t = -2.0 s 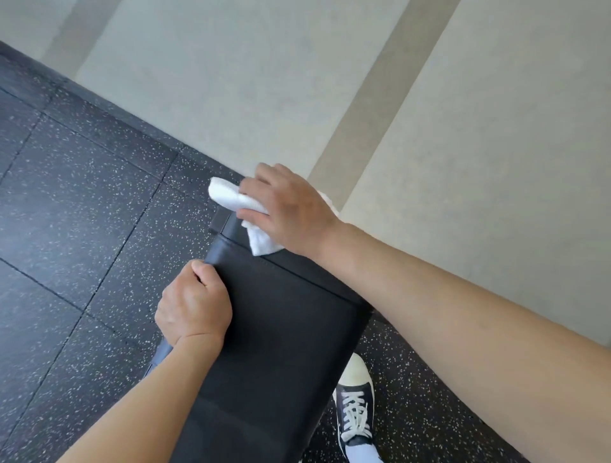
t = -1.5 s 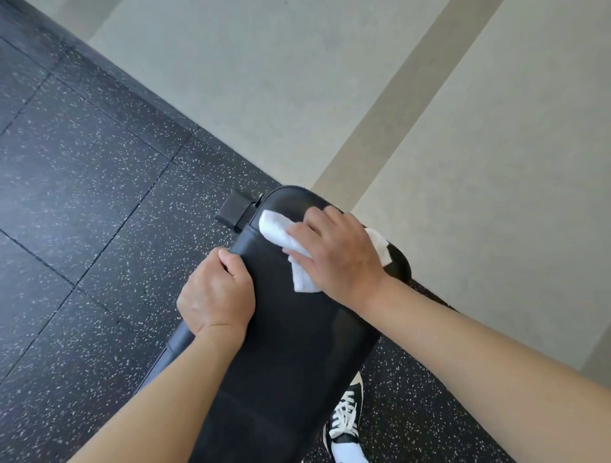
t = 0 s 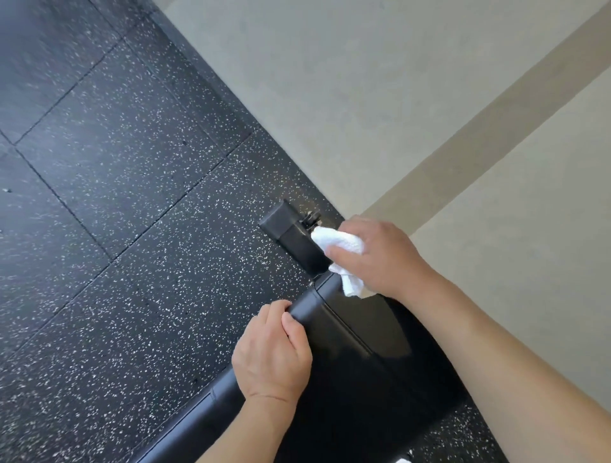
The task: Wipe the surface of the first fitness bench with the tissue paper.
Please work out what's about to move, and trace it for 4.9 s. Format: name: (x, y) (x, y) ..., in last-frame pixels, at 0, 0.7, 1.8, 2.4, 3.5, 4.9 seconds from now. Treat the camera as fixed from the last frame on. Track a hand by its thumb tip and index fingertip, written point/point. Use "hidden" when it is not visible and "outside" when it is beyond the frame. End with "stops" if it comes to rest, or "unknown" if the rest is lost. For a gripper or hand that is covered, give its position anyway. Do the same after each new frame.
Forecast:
white tissue paper: (344, 250) (427, 300) (399, 272) (420, 295) (373, 278) (287, 297)
left hand: (285, 315)/(292, 310) (281, 315)/(287, 307) (279, 316)/(280, 308) (280, 314)/(278, 306) (277, 312)/(276, 332) (196, 418)/(194, 412)
right hand: (329, 248)/(349, 256) (414, 290)/(431, 305) (391, 256)/(411, 275) (412, 279)/(432, 299) (372, 284)/(385, 262) (277, 293)/(302, 285)

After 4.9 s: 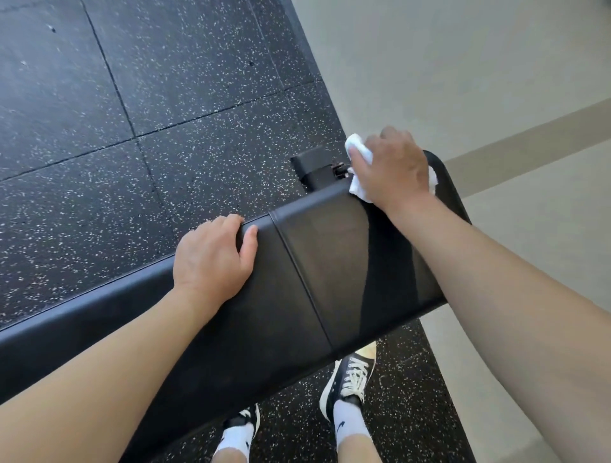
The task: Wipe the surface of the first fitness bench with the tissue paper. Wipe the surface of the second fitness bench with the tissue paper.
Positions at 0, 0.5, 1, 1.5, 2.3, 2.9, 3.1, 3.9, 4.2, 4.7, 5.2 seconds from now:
white tissue paper: (361, 160) (371, 242) (274, 279) (250, 238) outside hidden hidden hidden hidden hidden hidden
left hand: (251, 228)/(237, 237) (250, 228)/(238, 232) (250, 227)/(234, 242) (136, 287)/(130, 273) outside unknown
right hand: (360, 147)/(373, 157) (377, 244)/(382, 231) (282, 292)/(287, 272) (253, 253)/(266, 242) outside/(29, 325) unknown

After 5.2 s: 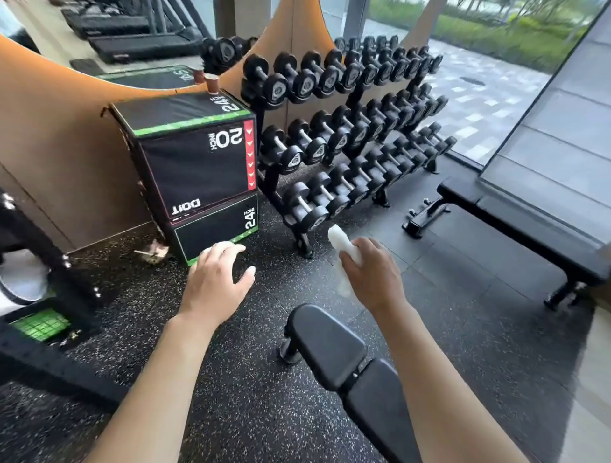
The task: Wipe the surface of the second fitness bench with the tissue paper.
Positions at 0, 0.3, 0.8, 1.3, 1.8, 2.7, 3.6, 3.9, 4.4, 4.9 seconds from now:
white tissue paper: (346, 252) (286, 232) (253, 192) (266, 150) (259, 124) (330, 120) (417, 139) (431, 142) (443, 121) (469, 120)
left hand: (251, 268)/(241, 250) (188, 257)/(179, 241) (171, 210)/(162, 195) (201, 155)/(194, 144) (200, 117)/(201, 108) (278, 107)/(282, 100) (373, 118)/(379, 112) (393, 123)/(399, 119) (409, 109)/(414, 106) (435, 107)/(440, 104)
right hand: (343, 252)/(350, 249) (282, 231)/(291, 228) (251, 189)/(257, 189) (266, 148)/(271, 149) (258, 121)/(264, 125) (330, 118)/(333, 122) (417, 135)/(419, 141) (432, 139)/(434, 144) (443, 118)/(444, 122) (470, 117)/(472, 120)

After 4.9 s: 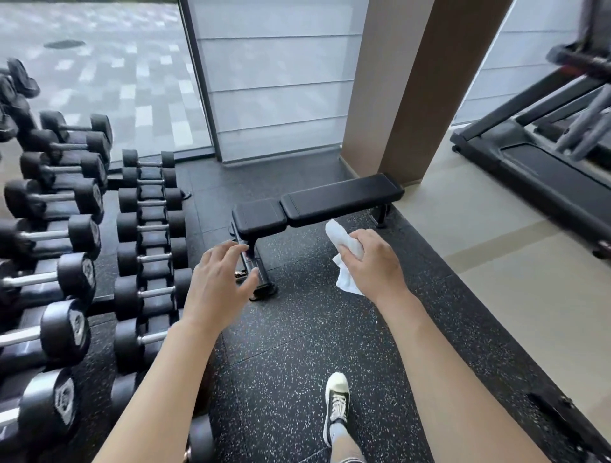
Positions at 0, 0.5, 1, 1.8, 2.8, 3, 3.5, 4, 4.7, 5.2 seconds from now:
white tissue paper: (345, 249) (361, 176) (338, 146) (268, 123) (247, 189) (236, 200) (235, 223) (230, 205) (246, 200) (253, 197)
left hand: (255, 270)/(244, 246) (298, 187)/(289, 176) (283, 153)/(274, 144) (224, 120)/(219, 117) (232, 197)/(227, 194) (240, 214)/(232, 211) (246, 232)/(237, 227) (244, 225)/(235, 222) (239, 210)/(234, 207) (238, 212)/(234, 207)
right hand: (343, 245)/(348, 245) (360, 173)/(363, 176) (336, 143)/(339, 146) (266, 121)/(269, 123) (245, 189)/(245, 189) (237, 201)/(237, 200) (238, 224)/(239, 220) (231, 205)/(233, 204) (246, 199)/(249, 199) (252, 197)/(255, 197)

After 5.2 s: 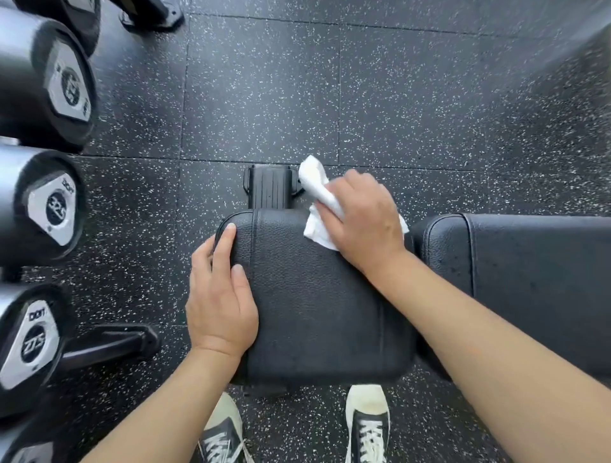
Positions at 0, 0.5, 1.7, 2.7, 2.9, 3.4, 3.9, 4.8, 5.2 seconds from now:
white tissue paper: (321, 198) (314, 336) (234, 224) (326, 377) (373, 292) (365, 315) (370, 190) (279, 205) (306, 209)
left hand: (236, 267)/(228, 228) (234, 266)/(226, 228) (225, 296)/(216, 253) (259, 299)/(262, 256) (301, 274)/(301, 233) (301, 275)/(300, 234) (300, 276)/(298, 234) (298, 279)/(300, 235) (300, 280)/(303, 235)
right hand: (317, 201)/(331, 196) (332, 327)/(327, 321) (232, 232)/(249, 227) (334, 380)/(330, 361) (380, 296)/(380, 282) (381, 323)/(383, 303) (376, 183)/(383, 185) (269, 191)/(297, 210) (294, 198)/(315, 209)

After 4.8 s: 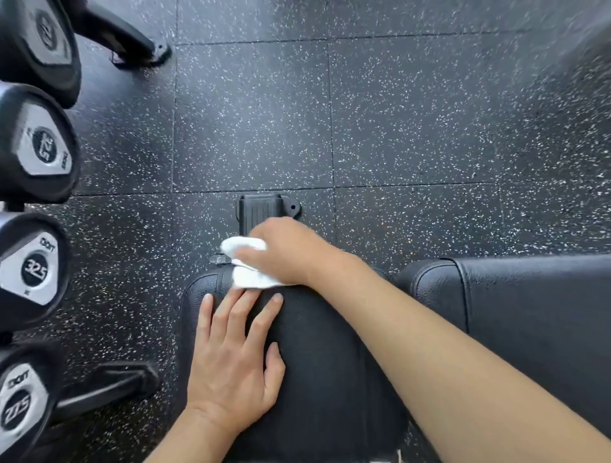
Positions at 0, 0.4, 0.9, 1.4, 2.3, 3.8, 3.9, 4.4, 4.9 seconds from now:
white tissue paper: (248, 263) (280, 262) (346, 258) (225, 265) (168, 309) (344, 364) (347, 366) (340, 369) (387, 451)
left hand: (272, 343)/(272, 294) (274, 345)/(275, 294) (274, 342)/(275, 294) (258, 389)/(262, 339) outside/(263, 449) (306, 308)/(314, 258) (311, 314)/(314, 257) (290, 366)/(328, 314) (268, 387)/(313, 354)
right hand: (236, 249)/(269, 265) (265, 252)/(290, 260) (334, 249)/(354, 259) (207, 257)/(238, 267) (147, 312)/(180, 299) (363, 370)/(358, 347) (362, 374)/(361, 351) (341, 380)/(357, 372) (392, 457)/(395, 453)

